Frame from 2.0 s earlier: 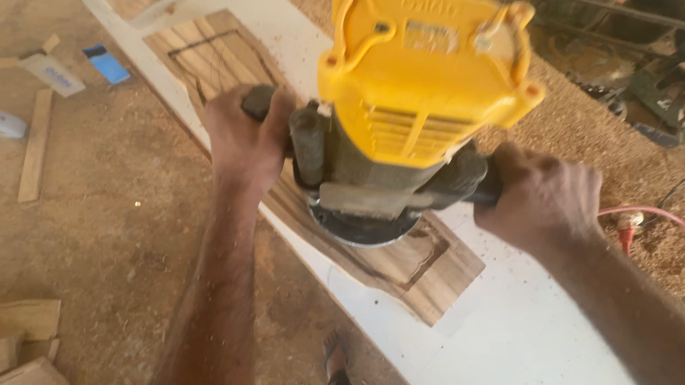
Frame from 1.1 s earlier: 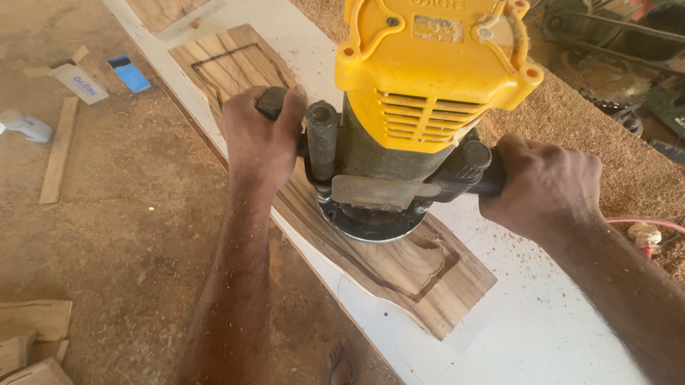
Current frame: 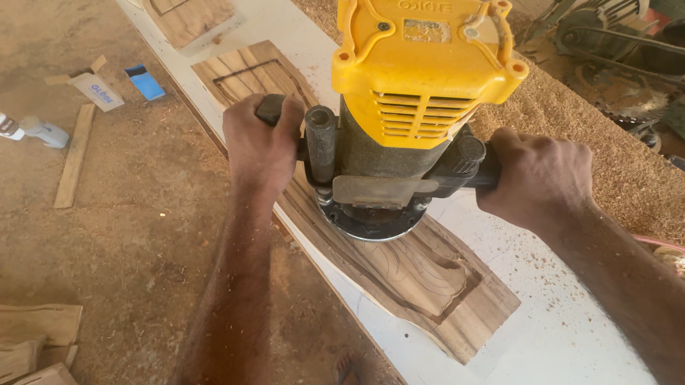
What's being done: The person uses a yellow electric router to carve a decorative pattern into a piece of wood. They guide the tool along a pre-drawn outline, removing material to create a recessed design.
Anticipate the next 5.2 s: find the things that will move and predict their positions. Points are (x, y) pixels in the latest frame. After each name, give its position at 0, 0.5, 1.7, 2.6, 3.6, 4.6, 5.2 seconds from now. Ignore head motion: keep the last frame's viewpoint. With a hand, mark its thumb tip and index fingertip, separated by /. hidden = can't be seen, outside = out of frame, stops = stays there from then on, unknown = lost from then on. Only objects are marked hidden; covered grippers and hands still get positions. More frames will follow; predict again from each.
left hand: (295, 101)/(289, 130) (279, 113)/(273, 144) (282, 104)/(280, 133) (306, 97)/(304, 124) (376, 120)/(364, 144) (288, 161)/(280, 191) (266, 191)/(266, 218)
right hand: (486, 167)/(503, 164) (476, 167)/(491, 163) (483, 171)/(493, 161) (498, 181)/(504, 180) (555, 223)/(572, 231) (512, 207)/(527, 210) (503, 201)/(513, 196)

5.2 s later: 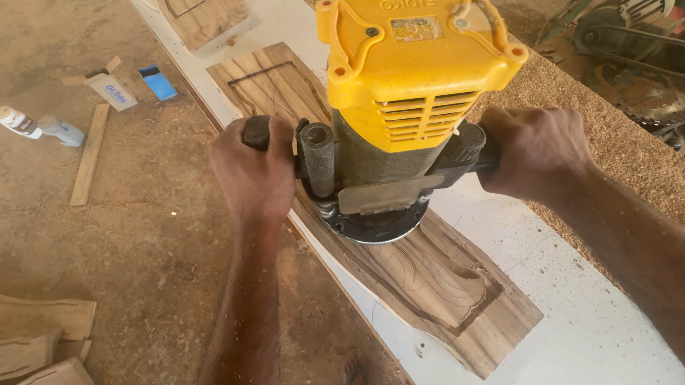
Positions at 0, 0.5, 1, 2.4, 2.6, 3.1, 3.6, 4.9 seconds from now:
left hand: (278, 126)/(278, 151) (284, 116)/(282, 143) (290, 113)/(288, 142) (314, 103)/(313, 131) (320, 99)/(318, 130) (342, 105)/(339, 129) (343, 126)/(337, 154) (348, 123)/(339, 131)
right hand: (485, 148)/(494, 143) (491, 153)/(505, 149) (499, 157)/(511, 157) (524, 185)/(536, 181) (534, 189)/(545, 190) (554, 210)/(567, 215) (566, 197)/(578, 212) (556, 229)/(576, 226)

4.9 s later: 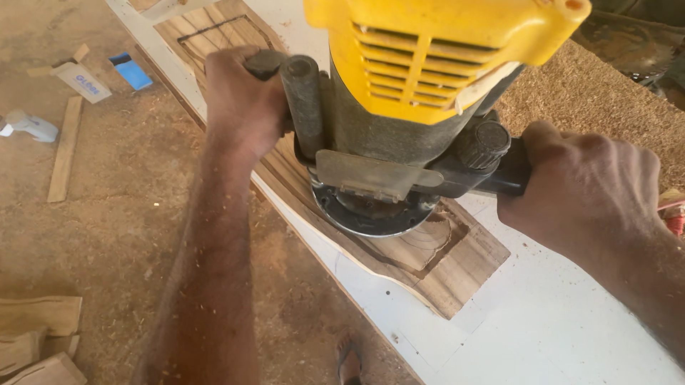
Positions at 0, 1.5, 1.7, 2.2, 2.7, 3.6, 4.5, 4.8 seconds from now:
left hand: (301, 68)/(293, 79) (297, 89)/(300, 122) (299, 92)/(308, 124) (335, 114)/(331, 145) (340, 107)/(333, 141) (281, 82)/(281, 115) (327, 119)/(323, 146) (340, 119)/(334, 145)
right hand: (522, 175)/(542, 170) (534, 169)/(539, 166) (530, 177)/(529, 160) (558, 181)/(568, 180) (561, 175)/(578, 167) (508, 142)/(515, 134) (552, 164)/(565, 152) (574, 147)/(576, 152)

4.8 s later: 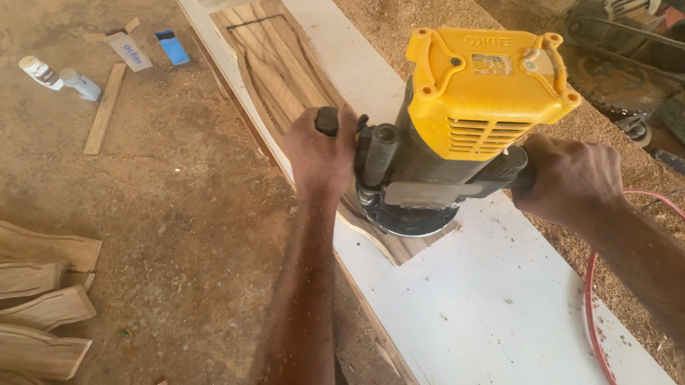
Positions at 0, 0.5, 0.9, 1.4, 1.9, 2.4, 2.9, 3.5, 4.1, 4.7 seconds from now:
left hand: (346, 109)/(339, 130) (351, 108)/(343, 133) (319, 91)/(317, 117) (306, 77)/(304, 99) (337, 92)/(333, 113) (343, 108)/(334, 124) (327, 87)/(323, 112) (342, 96)/(337, 121) (332, 82)/(325, 108) (310, 63)/(305, 93)
right hand: (531, 160)/(534, 164) (528, 162)/(538, 164) (494, 155)/(503, 143) (479, 147)/(488, 134) (514, 152)/(523, 157) (518, 162)/(528, 170) (503, 152)/(512, 150) (516, 156)/(526, 167) (500, 158)/(511, 149) (478, 143)/(486, 127)

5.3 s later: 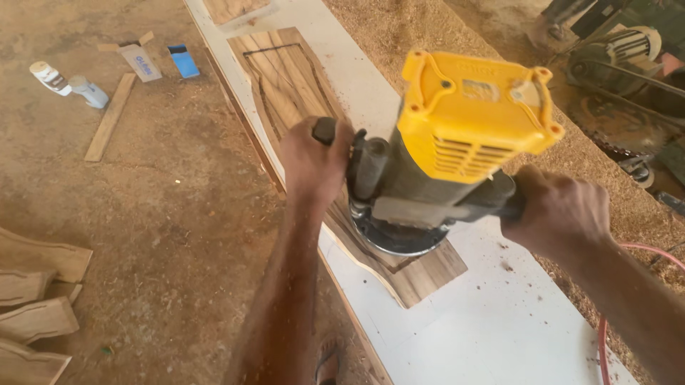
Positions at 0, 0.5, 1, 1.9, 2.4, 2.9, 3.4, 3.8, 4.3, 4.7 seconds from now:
left hand: (344, 124)/(337, 145) (324, 103)/(320, 128) (353, 119)/(345, 142) (377, 140)/(365, 161) (386, 152)/(372, 172) (389, 149)/(376, 176) (380, 140)/(368, 165) (376, 138)/(362, 164) (363, 118)/(349, 147) (344, 103)/(333, 131)
right hand: (512, 191)/(524, 199) (491, 186)/(500, 169) (522, 198)/(529, 201) (553, 227)/(564, 233) (563, 242)/(574, 247) (566, 243)/(574, 242) (552, 224)/(561, 230) (540, 232)/(546, 220) (519, 212)/(528, 201) (501, 195)/(513, 186)

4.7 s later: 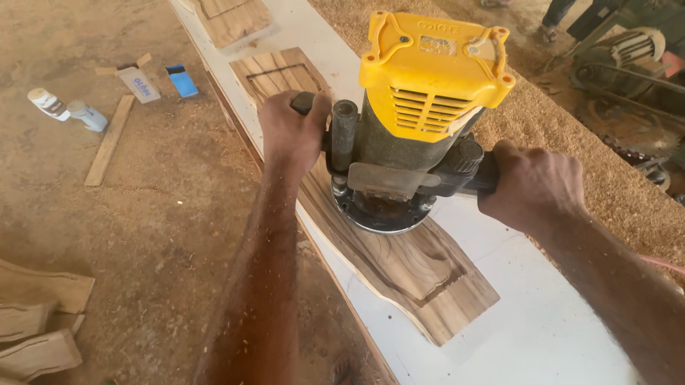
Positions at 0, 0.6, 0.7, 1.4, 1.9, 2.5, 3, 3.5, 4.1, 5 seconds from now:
left hand: (323, 95)/(315, 124) (307, 84)/(301, 112) (306, 79)/(299, 107) (296, 87)/(288, 111) (298, 89)/(290, 102) (307, 96)/(299, 98) (303, 109)/(296, 113) (304, 94)/(300, 111) (315, 92)/(309, 106) (318, 83)/(311, 103)
right hand: (489, 183)/(500, 172) (471, 167)/(482, 153) (467, 161)/(479, 151) (468, 162)/(474, 155) (470, 145)/(474, 140) (467, 163)/(469, 143) (464, 153)/(474, 144) (474, 163)/(477, 148) (483, 163)/(491, 156) (484, 168)/(498, 165)

